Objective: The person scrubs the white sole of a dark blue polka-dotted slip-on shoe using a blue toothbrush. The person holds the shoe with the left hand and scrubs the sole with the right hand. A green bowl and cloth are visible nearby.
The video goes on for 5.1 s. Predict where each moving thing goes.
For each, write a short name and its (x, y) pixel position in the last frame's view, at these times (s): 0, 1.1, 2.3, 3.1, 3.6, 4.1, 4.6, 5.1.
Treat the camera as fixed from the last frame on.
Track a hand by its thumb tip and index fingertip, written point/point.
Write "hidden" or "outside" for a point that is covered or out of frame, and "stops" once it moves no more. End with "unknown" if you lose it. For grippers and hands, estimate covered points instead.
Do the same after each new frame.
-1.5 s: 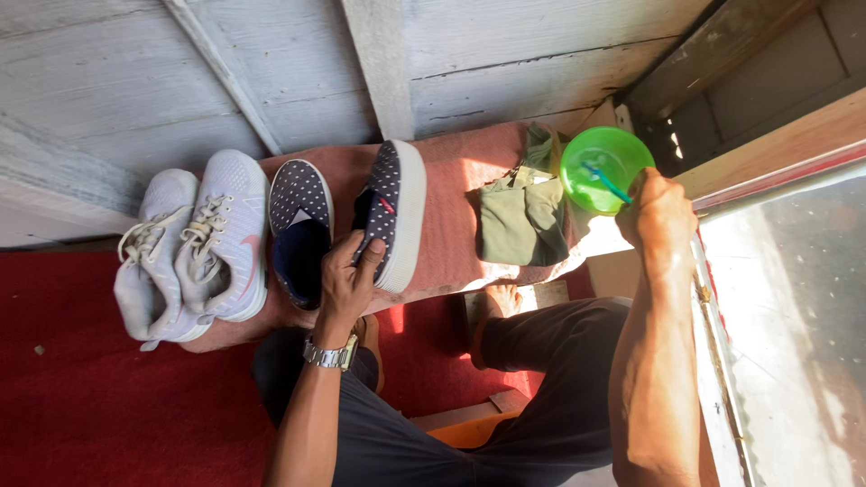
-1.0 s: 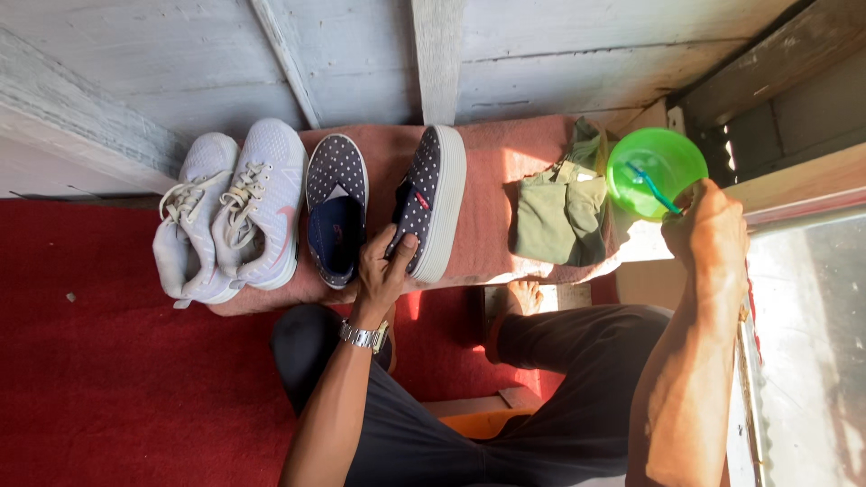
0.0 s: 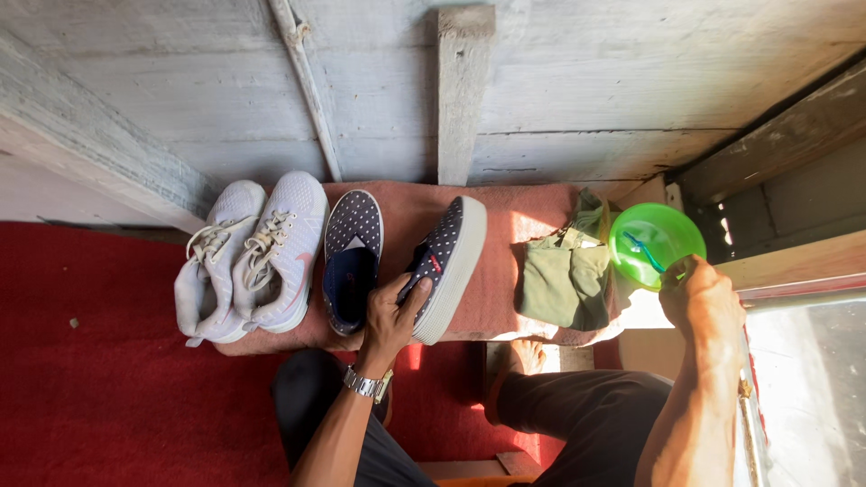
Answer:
blue toothbrush: (648, 256) (666, 248) (594, 212) (490, 252) (487, 256) (480, 263) (487, 245) (474, 267)
left hand: (428, 281)/(418, 303) (423, 272)/(417, 287) (419, 260)/(418, 254) (418, 263)/(423, 275) stops
right hand: (675, 276)/(670, 278) (685, 282)/(690, 274) (612, 240)/(601, 247) (512, 269)/(516, 264) (508, 268)/(512, 267) (503, 267)/(506, 266) (510, 266)/(511, 262) (502, 277)/(500, 277)

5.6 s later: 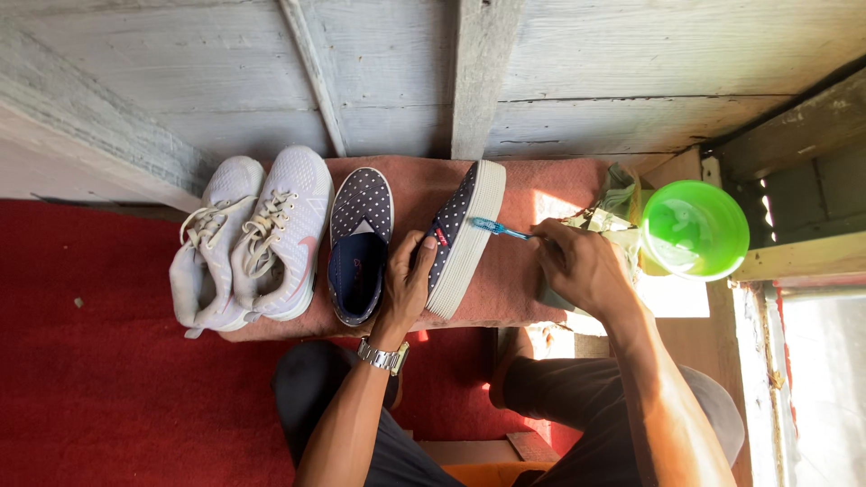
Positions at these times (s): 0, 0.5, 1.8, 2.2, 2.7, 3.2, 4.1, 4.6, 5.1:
dark blue polka-dotted slip-on shoe: (464, 238) (462, 237) (449, 247) (450, 256) (451, 244) (464, 252) (460, 247) stops
blue toothbrush: (509, 231) (488, 255) (500, 248) (502, 252) (501, 248) (516, 241) (501, 241) (504, 246) (501, 236)
left hand: (429, 243)/(437, 254) (432, 242)/(440, 254) (439, 224)/(440, 240) (436, 234)/(436, 251) (437, 228)/(439, 239) (438, 249)/(445, 254) (444, 253)/(451, 253) (454, 232)/(461, 230) (453, 233)/(461, 232)
right hand: (537, 253)/(531, 245) (513, 252)/(519, 265) (514, 267)/(517, 283) (519, 272)/(521, 287) (517, 268)/(519, 276) (546, 251)/(541, 254) (528, 243)/(532, 244) stops

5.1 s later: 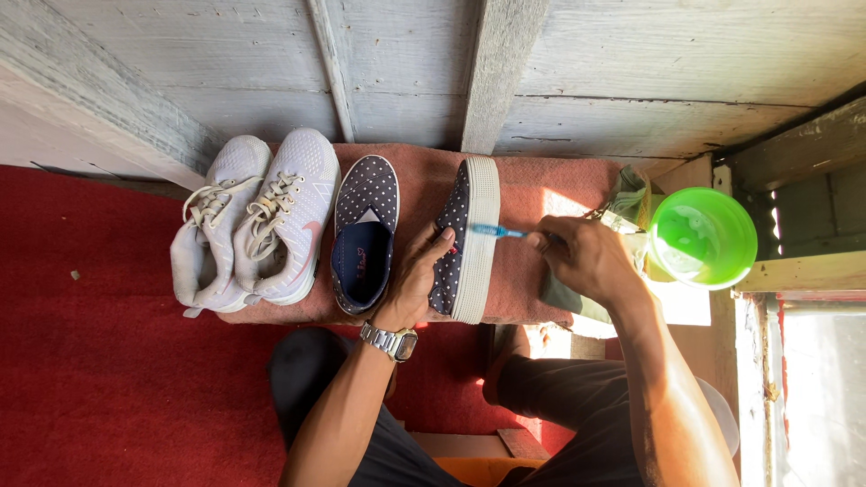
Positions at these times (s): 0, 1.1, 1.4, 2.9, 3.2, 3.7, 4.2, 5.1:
blue toothbrush: (509, 233) (501, 263) (500, 267) (522, 216) (500, 263) (512, 239) (503, 272) (506, 255)
right hand: (538, 245)/(536, 245) (535, 261)/(528, 263) (534, 269)/(529, 268) (543, 230)/(546, 239) (538, 265)/(527, 262) (544, 256)/(533, 246) (542, 270)/(525, 262) (547, 271)/(529, 265)

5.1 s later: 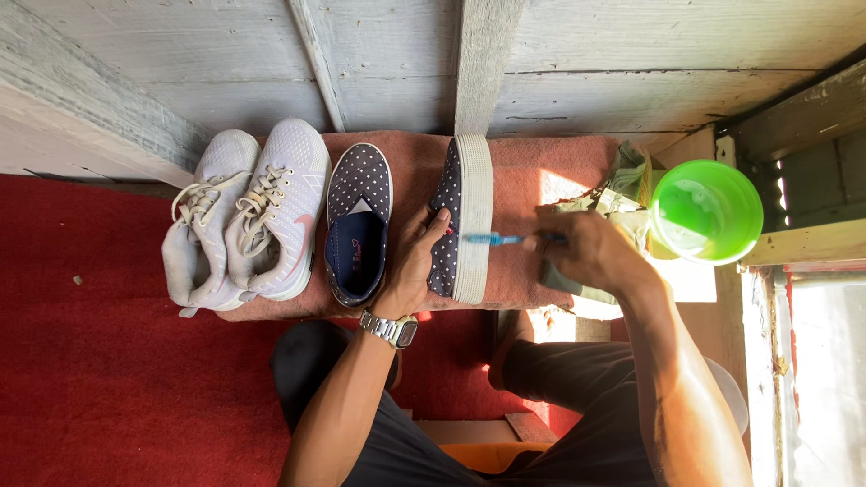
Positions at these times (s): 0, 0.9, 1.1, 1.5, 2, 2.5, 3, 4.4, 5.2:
dark blue polka-dotted slip-on shoe: (461, 218) (460, 215) (459, 216) (460, 216) (462, 222) (462, 232) (462, 253) (460, 248) (461, 258)
blue toothbrush: (502, 239) (500, 255) (499, 266) (498, 269) (503, 245) (503, 252) (513, 231) (514, 203) (521, 204)
left hand: (461, 204)/(466, 206) (456, 202)/(460, 195) (453, 203)/(458, 197) (452, 205)/(457, 198) (459, 208)/(464, 204) (457, 225)/(461, 218) (458, 238)/(465, 234) (451, 239)/(451, 243) (449, 248)/(449, 255)
right hand: (545, 254)/(526, 248) (542, 254)/(522, 240) (533, 258)/(516, 242) (522, 263)/(511, 251) (528, 253)/(522, 238) (535, 250)/(522, 237) (545, 242)/(535, 234) (536, 215)/(536, 216) (546, 216)/(545, 221)

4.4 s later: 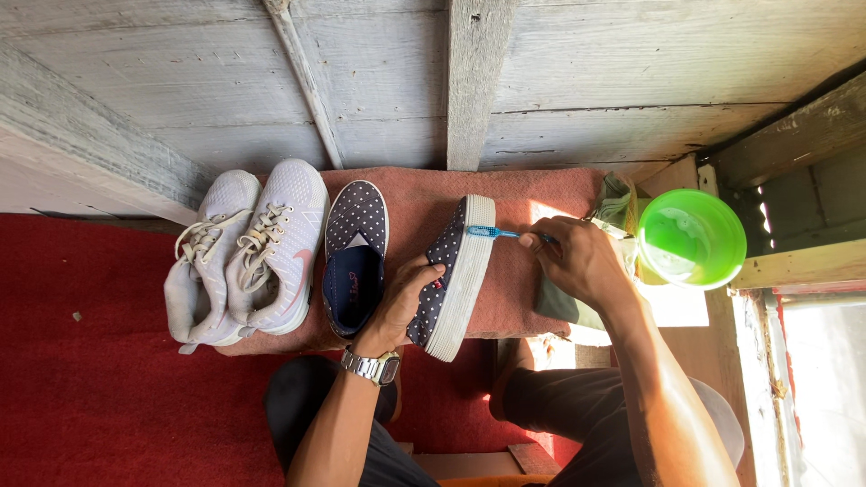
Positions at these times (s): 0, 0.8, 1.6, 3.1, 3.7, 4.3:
blue toothbrush: (503, 233) (511, 233) (507, 250) (514, 219) (510, 224) (503, 239)

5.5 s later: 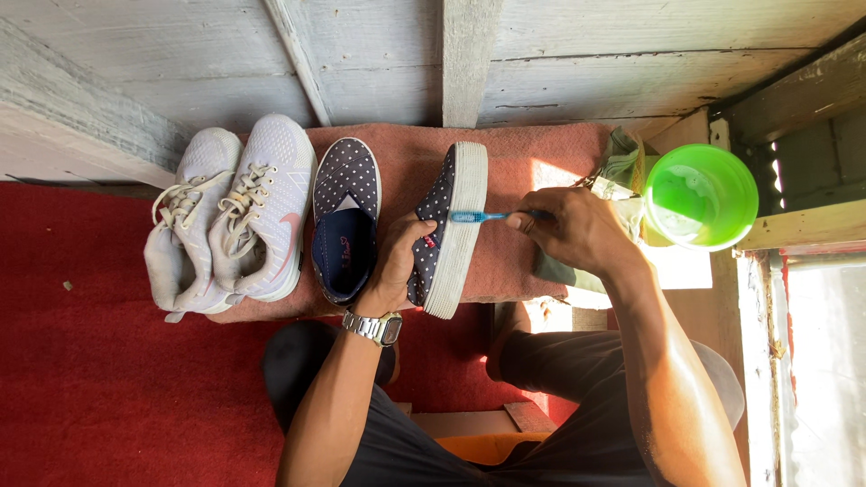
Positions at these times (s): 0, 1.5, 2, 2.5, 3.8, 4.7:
dark blue polka-dotted slip-on shoe: (448, 230) (447, 208) (449, 202) (446, 194) stops
blue toothbrush: (490, 216) (486, 217) (489, 233) (491, 233) (488, 250) (489, 257)
left hand: (439, 224)/(438, 229) (434, 204)/(437, 205) (435, 200)/(439, 201) (432, 201)/(436, 202) stops
right hand: (516, 214)/(518, 212) (518, 221)/(517, 217) (518, 228)/(515, 219) (521, 231)/(516, 222) (531, 249)/(515, 241) (531, 258)/(513, 248)

